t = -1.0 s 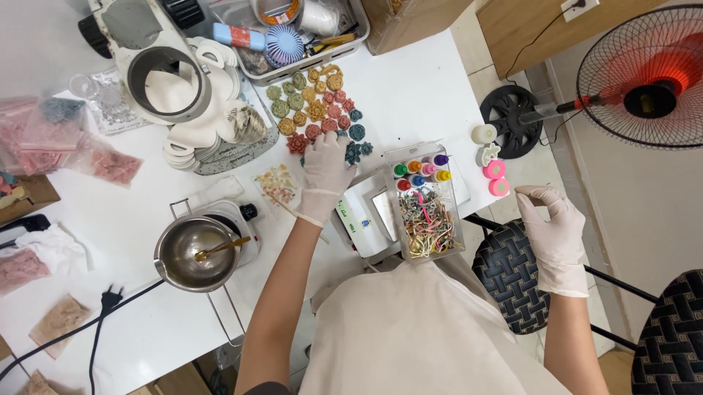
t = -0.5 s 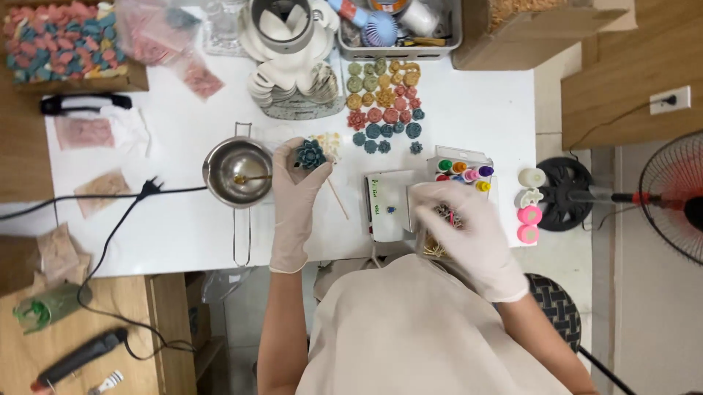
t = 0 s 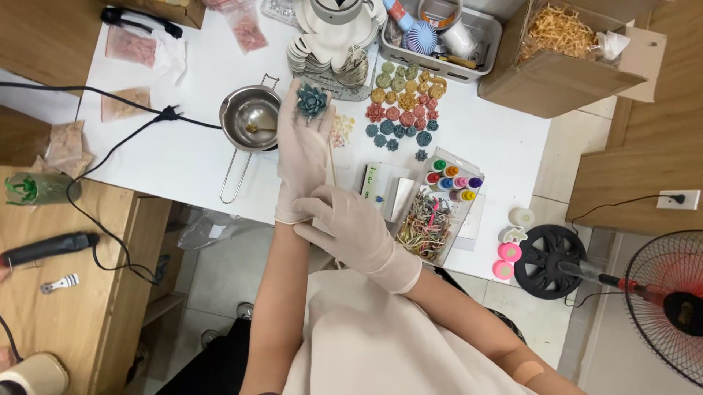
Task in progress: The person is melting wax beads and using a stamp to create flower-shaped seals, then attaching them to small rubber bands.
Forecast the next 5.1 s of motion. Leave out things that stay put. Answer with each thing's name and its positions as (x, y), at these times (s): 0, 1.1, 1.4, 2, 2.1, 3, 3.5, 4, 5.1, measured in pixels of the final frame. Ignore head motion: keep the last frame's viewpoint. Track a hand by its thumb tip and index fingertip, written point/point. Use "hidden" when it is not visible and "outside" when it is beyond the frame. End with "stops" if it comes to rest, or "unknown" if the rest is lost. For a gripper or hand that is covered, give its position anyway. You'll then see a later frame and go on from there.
teal wax succulent flower: (312, 101) (308, 185) (295, 200) (305, 212) (300, 197) (244, 151) hidden hidden (249, 128)
thin wooden stick: (332, 165) (332, 165) (332, 165) (332, 165) (332, 165) (332, 165) (343, 171) (326, 160) (251, 137)
left hand: (291, 99)/(298, 81) (299, 163)/(320, 171) (310, 208)/(317, 212) (319, 226)/(324, 227) (306, 202)/(321, 204) (227, 142)/(251, 134) (184, 251)/(246, 214) (167, 248)/(308, 193) (232, 121)/(245, 120)
right hand: (301, 228)/(300, 208) (411, 95)/(377, 44) (379, 116)/(379, 65) (415, 116)/(407, 80) (393, 101)/(388, 90) (356, 179)/(363, 178) (350, 192)/(356, 190) (332, 172)/(336, 172) (275, 160)/(268, 145)

